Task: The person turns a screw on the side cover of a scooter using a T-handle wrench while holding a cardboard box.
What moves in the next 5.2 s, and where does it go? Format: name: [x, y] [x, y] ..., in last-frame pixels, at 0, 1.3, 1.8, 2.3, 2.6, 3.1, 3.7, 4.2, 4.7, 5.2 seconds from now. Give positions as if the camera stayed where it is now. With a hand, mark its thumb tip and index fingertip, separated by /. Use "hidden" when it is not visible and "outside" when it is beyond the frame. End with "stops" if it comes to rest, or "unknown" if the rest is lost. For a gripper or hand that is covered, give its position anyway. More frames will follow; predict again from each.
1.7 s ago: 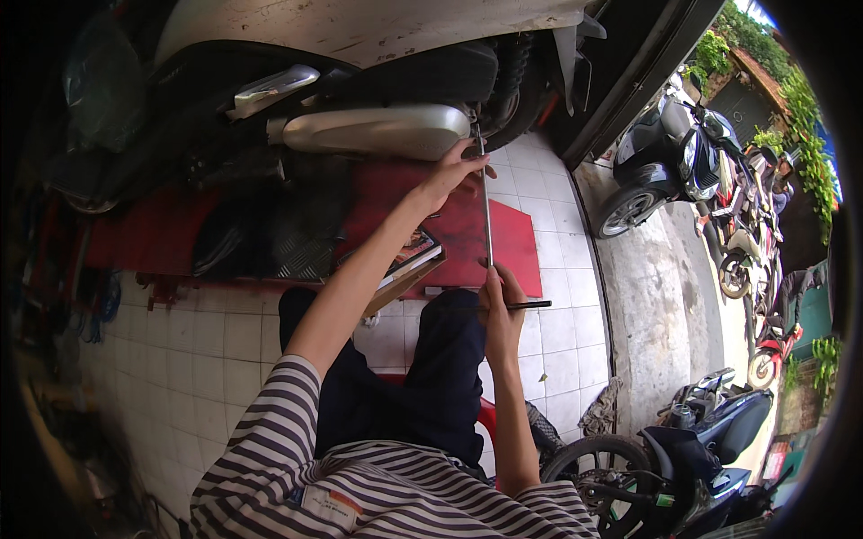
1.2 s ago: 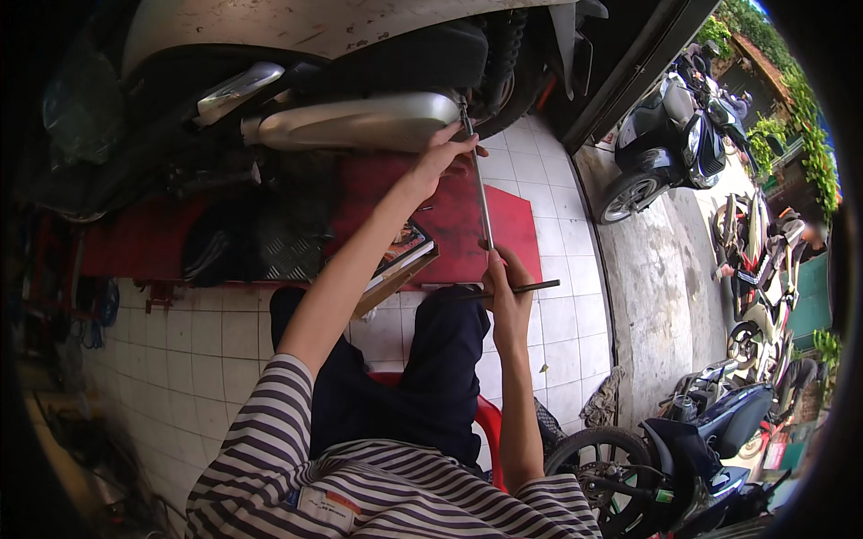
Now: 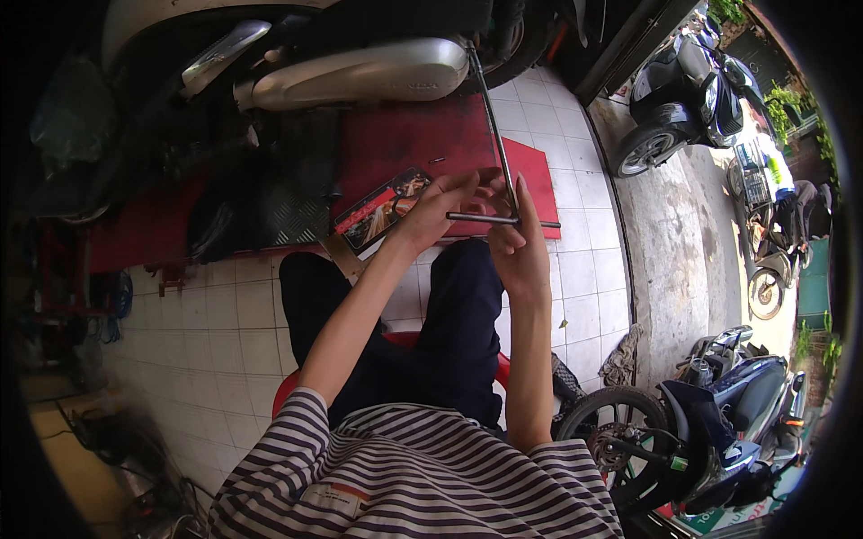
metal T-handle wrench: [498, 137] [502, 94] [510, 83] [521, 94] [527, 100] stops
left hand: [473, 175]/[493, 182] [516, 115]/[517, 130] [525, 128]/[533, 138] [536, 134]/[541, 141] [534, 135]/[540, 142] [533, 137]/[540, 141] [533, 125]/[540, 133] [532, 129]/[540, 136] [537, 131]/[547, 133] [542, 130]/[548, 138]
right hand: [523, 188]/[500, 176] [509, 178]/[529, 155] [506, 157]/[497, 157] [488, 210]/[512, 167] [538, 193]/[571, 164] [530, 202]/[572, 171] [503, 215]/[532, 178] [550, 194]/[551, 169] [567, 191]/[579, 162] [522, 225]/[534, 179]

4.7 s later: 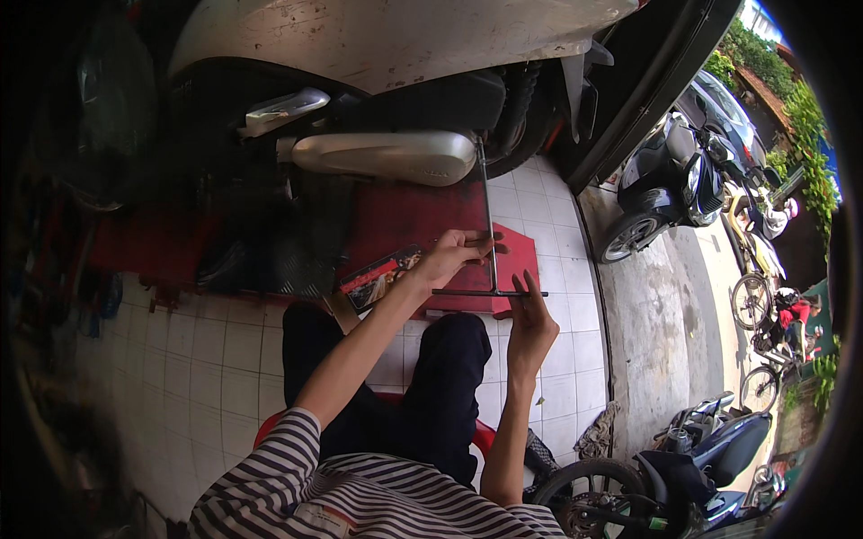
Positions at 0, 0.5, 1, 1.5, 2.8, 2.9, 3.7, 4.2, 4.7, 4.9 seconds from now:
metal T-handle wrench: [489, 218] [490, 219] [489, 222] [493, 218] [500, 224] [500, 226] [420, 383] [421, 341] [418, 345] [425, 352]
cardboard box with printed lid: [376, 283] [376, 283] [376, 283] [376, 283] [376, 283] [376, 283] [376, 283] [384, 301] [395, 294] [392, 294]
small metal screw: hidden hidden hidden hidden hidden hidden hidden [356, 292] [342, 304] [335, 310]
left hand: [493, 242]/[503, 243] [498, 242]/[503, 248] [496, 239]/[503, 245] [500, 231]/[507, 237] [512, 233]/[516, 241] [510, 238]/[513, 246] [398, 370]/[395, 356] [376, 347]/[369, 327] [358, 300]/[362, 293] [365, 318]/[357, 316]
right hand: [514, 298]/[528, 272] [468, 329]/[484, 287] [470, 324]/[481, 294] [481, 334]/[492, 298] [513, 327]/[514, 305] [502, 346]/[506, 323] [445, 414]/[433, 408] [447, 372]/[437, 362] [442, 372]/[437, 358] [449, 388]/[449, 369]

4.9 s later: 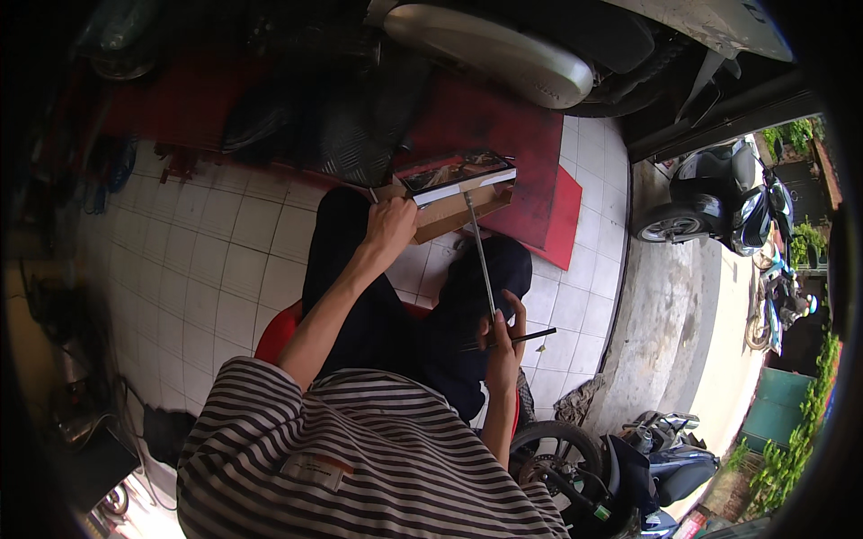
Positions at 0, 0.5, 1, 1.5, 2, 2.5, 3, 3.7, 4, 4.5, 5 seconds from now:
metal T-handle wrench: [483, 265] [500, 275] [446, 297] [437, 300] [444, 305] [423, 301] [405, 291] [424, 171] [412, 114] [405, 103] [403, 100]
small metal screw: [396, 194] [375, 209] [359, 216] [356, 220] [373, 228] [391, 199] [356, 185] [417, 31] [408, 1] hidden hidden
left hand: [416, 212]/[407, 207] [379, 222]/[388, 225] [370, 224]/[379, 225] [369, 229]/[379, 226] [385, 237]/[396, 238] [410, 245]/[397, 209] [405, 251]/[364, 195] [420, 71]/[406, 52] [401, 36]/[395, 26] [403, 22]/[393, 20] [402, 21]/[392, 24]
right hand: [500, 312]/[503, 291] [506, 341]/[498, 325] [482, 347]/[470, 341] [488, 347]/[476, 342] [488, 352]/[474, 348] [446, 358]/[437, 338] [420, 364]/[410, 339] [422, 249]/[415, 219] [424, 170]/[402, 155] [417, 145]/[387, 135] [432, 140]/[388, 129]

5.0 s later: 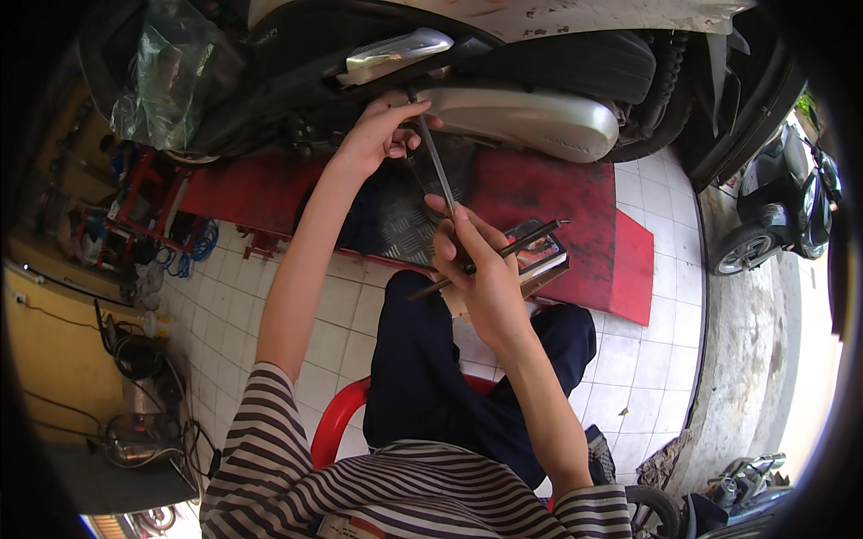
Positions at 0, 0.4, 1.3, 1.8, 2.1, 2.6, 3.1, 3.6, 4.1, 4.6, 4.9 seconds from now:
metal T-handle wrench: [440, 175] [444, 178] [416, 181] [403, 179] [412, 181] [394, 182] [384, 177] [386, 175] [380, 175] [391, 181] [391, 180]
left hand: [428, 103]/[423, 106] [426, 106]/[423, 108] [406, 115]/[422, 117] [413, 280]/[405, 245] [414, 272]/[416, 266] [365, 259]/[343, 246] [388, 267]/[383, 246] [375, 256]/[322, 235] [384, 265]/[389, 241] [406, 268]/[357, 238] [384, 262]/[349, 243]
right hand: [460, 208]/[427, 203] [470, 207]/[430, 200] [412, 207]/[394, 206] [377, 229]/[419, 232] [383, 220]/[426, 206] [460, 259]/[463, 259] [458, 255]/[467, 222] [445, 258]/[446, 252] [445, 257]/[452, 233] [449, 244]/[454, 246] [437, 262]/[434, 259]

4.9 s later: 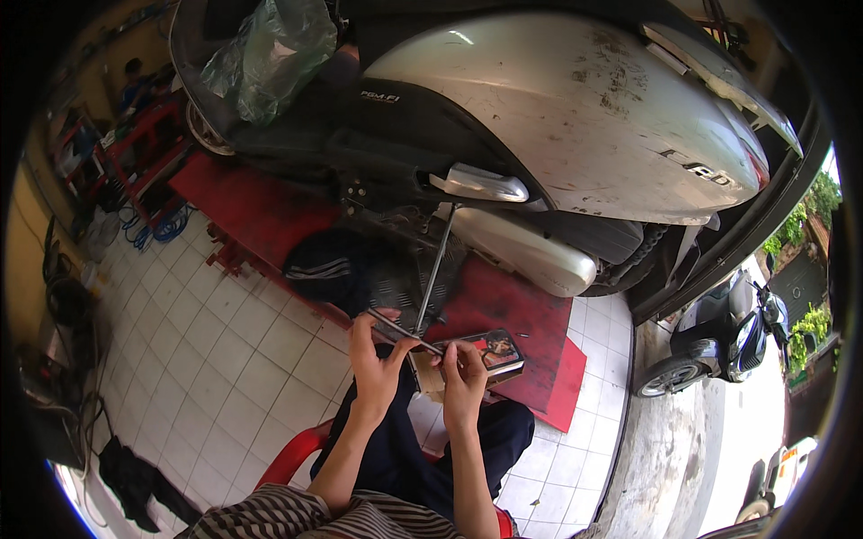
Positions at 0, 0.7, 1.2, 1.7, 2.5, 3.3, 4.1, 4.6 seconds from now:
left hand: [411, 336]/[387, 312] [418, 337]/[385, 308] [417, 337]/[425, 320] [411, 336]/[389, 310] [409, 337]/[406, 329] [405, 332]/[409, 316] [407, 334]/[386, 314] [404, 330]/[410, 326]
right hand: [448, 346]/[443, 343] [471, 338]/[464, 337] [455, 352]/[463, 331] [469, 334]/[462, 337] [408, 338]/[418, 318] [438, 350]/[443, 342] [468, 335]/[468, 336] [443, 351]/[457, 333]

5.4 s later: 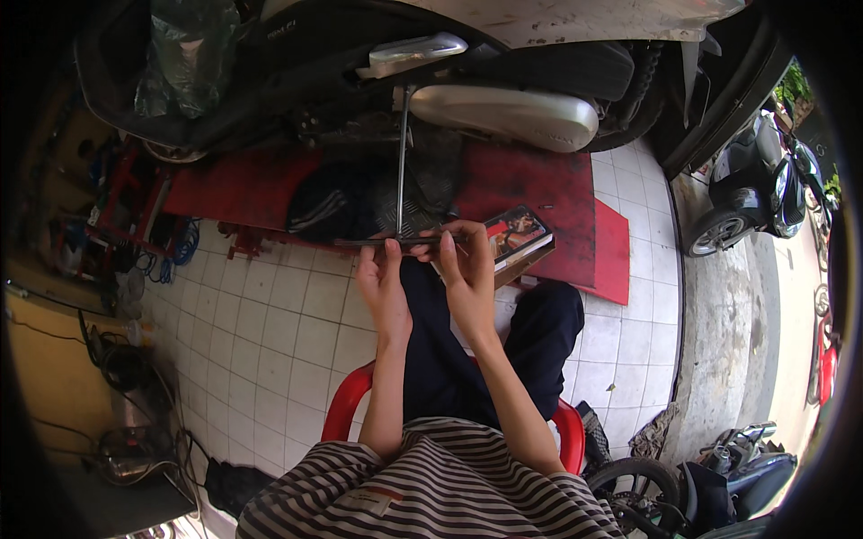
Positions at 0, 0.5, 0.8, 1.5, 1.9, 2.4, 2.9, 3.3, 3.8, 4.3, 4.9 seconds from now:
left hand: [390, 240]/[389, 227] [402, 237]/[390, 216] [372, 237]/[335, 230] [406, 244]/[406, 225] [372, 234]/[350, 226] [393, 234]/[397, 214] [388, 233]/[331, 222] [401, 237]/[377, 212] [396, 243]/[383, 212] [404, 237]/[377, 214] [400, 240]/[402, 217]
right hand: [445, 236]/[442, 230] [408, 231]/[412, 204] [426, 228]/[434, 218] [416, 224]/[417, 211] [443, 236]/[432, 218] [416, 255]/[433, 220] [420, 226]/[422, 217] [423, 244]/[421, 232] [437, 221]/[442, 208] [440, 243]/[436, 231] [412, 253]/[435, 208]

